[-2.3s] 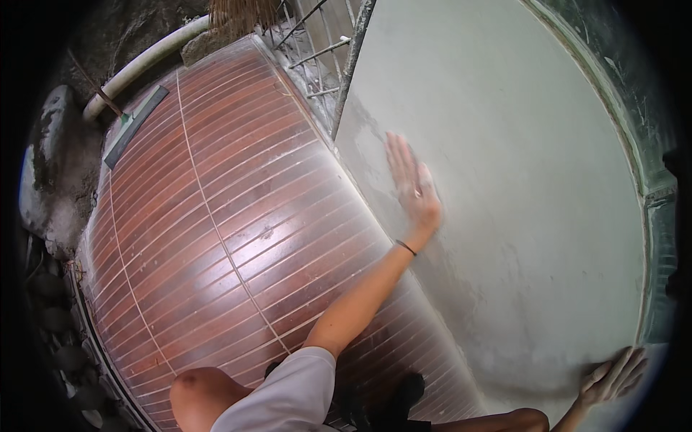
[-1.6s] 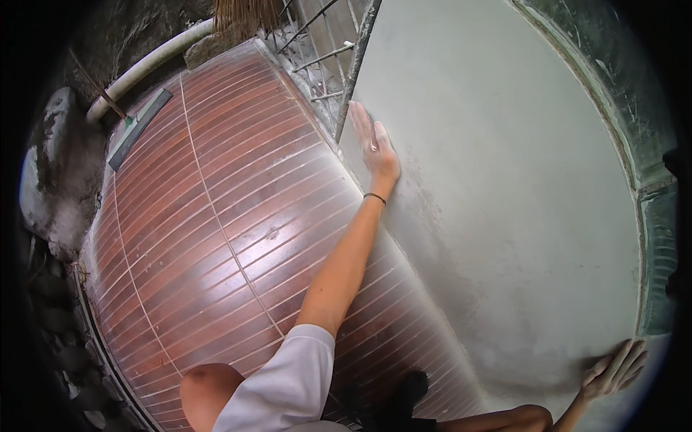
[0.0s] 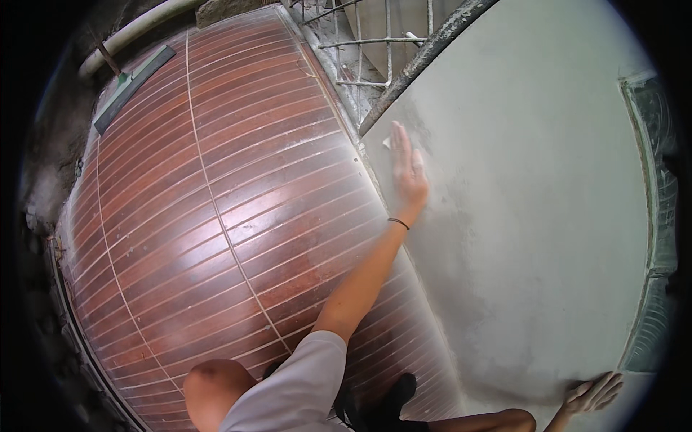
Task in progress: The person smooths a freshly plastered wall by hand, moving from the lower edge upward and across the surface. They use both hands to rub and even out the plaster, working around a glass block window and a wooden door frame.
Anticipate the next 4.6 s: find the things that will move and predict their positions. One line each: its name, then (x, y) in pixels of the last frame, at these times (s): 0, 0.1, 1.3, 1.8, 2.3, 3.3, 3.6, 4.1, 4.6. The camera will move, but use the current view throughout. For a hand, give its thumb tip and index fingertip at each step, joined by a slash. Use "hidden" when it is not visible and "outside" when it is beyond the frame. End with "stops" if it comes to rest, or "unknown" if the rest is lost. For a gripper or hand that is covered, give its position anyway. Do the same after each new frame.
reddish-brown piece of sandpaper: (391, 144) (383, 143) hidden hidden hidden (368, 149) hidden hidden hidden
left hand: (421, 153)/(402, 127) (407, 146)/(387, 123) (381, 127)/(368, 110) (405, 128)/(391, 102) (415, 111)/(398, 85) (390, 142)/(375, 124) (389, 151)/(374, 131) (415, 147)/(400, 121) (446, 187)/(435, 156)

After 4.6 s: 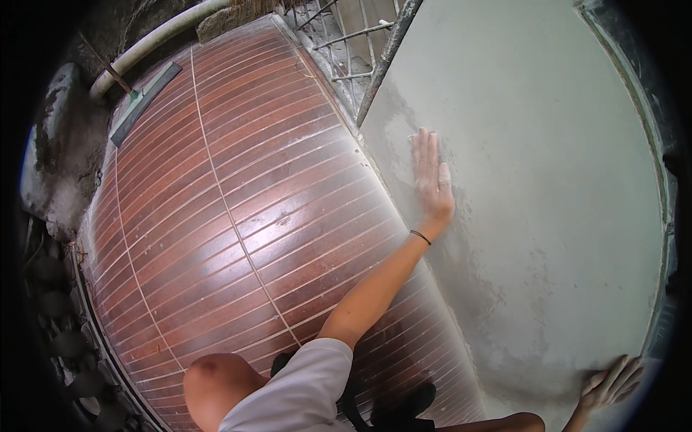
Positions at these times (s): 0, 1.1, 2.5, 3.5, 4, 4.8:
reddish-brown piece of sandpaper: hidden (384, 140) hidden hidden (399, 181) hidden
left hand: (443, 167)/(429, 137) (405, 149)/(387, 128) (420, 162)/(401, 138) (419, 174)/(400, 154) (412, 178)/(396, 164) (406, 182)/(391, 171)
right hand: (609, 373)/(632, 354) (609, 373)/(632, 354) (599, 374)/(623, 351) (600, 380)/(615, 358) stops

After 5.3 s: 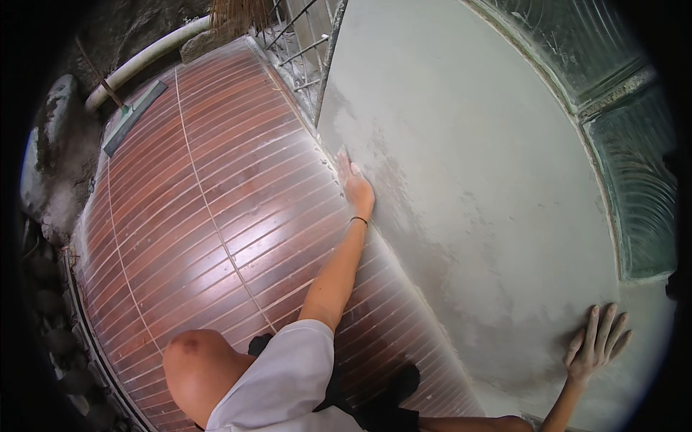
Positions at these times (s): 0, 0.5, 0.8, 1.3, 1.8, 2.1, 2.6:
left hand: (353, 162)/(340, 150) (359, 169)/(345, 157) (378, 158)/(361, 139) (367, 183)/(353, 169) (374, 171)/(355, 155) (424, 194)/(410, 163) (431, 201)/(410, 170)

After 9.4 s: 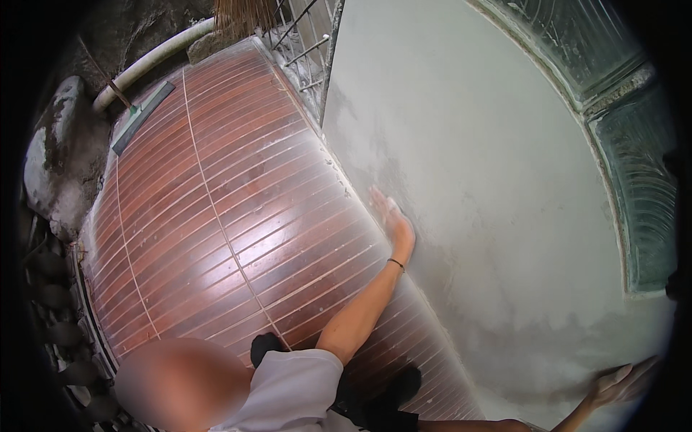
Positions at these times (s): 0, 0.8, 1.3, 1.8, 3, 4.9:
left hand: (391, 196)/(374, 183) (396, 201)/(382, 181) (390, 181)/(377, 161) (396, 184)/(380, 166) (353, 169)/(339, 162) (389, 159)/(371, 139)

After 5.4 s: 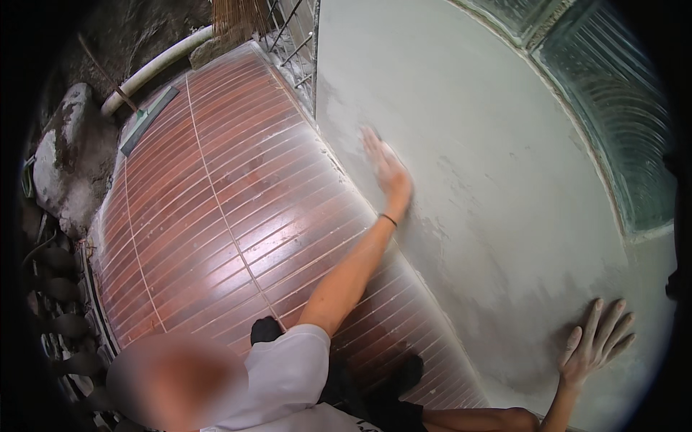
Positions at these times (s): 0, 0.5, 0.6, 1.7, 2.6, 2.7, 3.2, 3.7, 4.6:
reddish-brown piece of sandpaper: hidden (371, 133) (380, 143) hidden (359, 226) (372, 238) (374, 223) (375, 207) (377, 180)
left hand: (385, 147)/(365, 131) (382, 145)/(365, 128) (392, 156)/(371, 139) (411, 188)/(393, 167) (340, 224)/(347, 222) (362, 237)/(361, 231) (381, 232)/(366, 213) (422, 189)/(397, 168) (400, 178)/(379, 163)
right hand: (583, 330)/(607, 297) (573, 325)/(590, 290) (569, 320)/(584, 286) (554, 303)/(559, 268) (553, 332)/(546, 313) (544, 335)/(537, 319) (606, 346)/(624, 327) (629, 348)/(659, 329) (622, 342)/(652, 323)

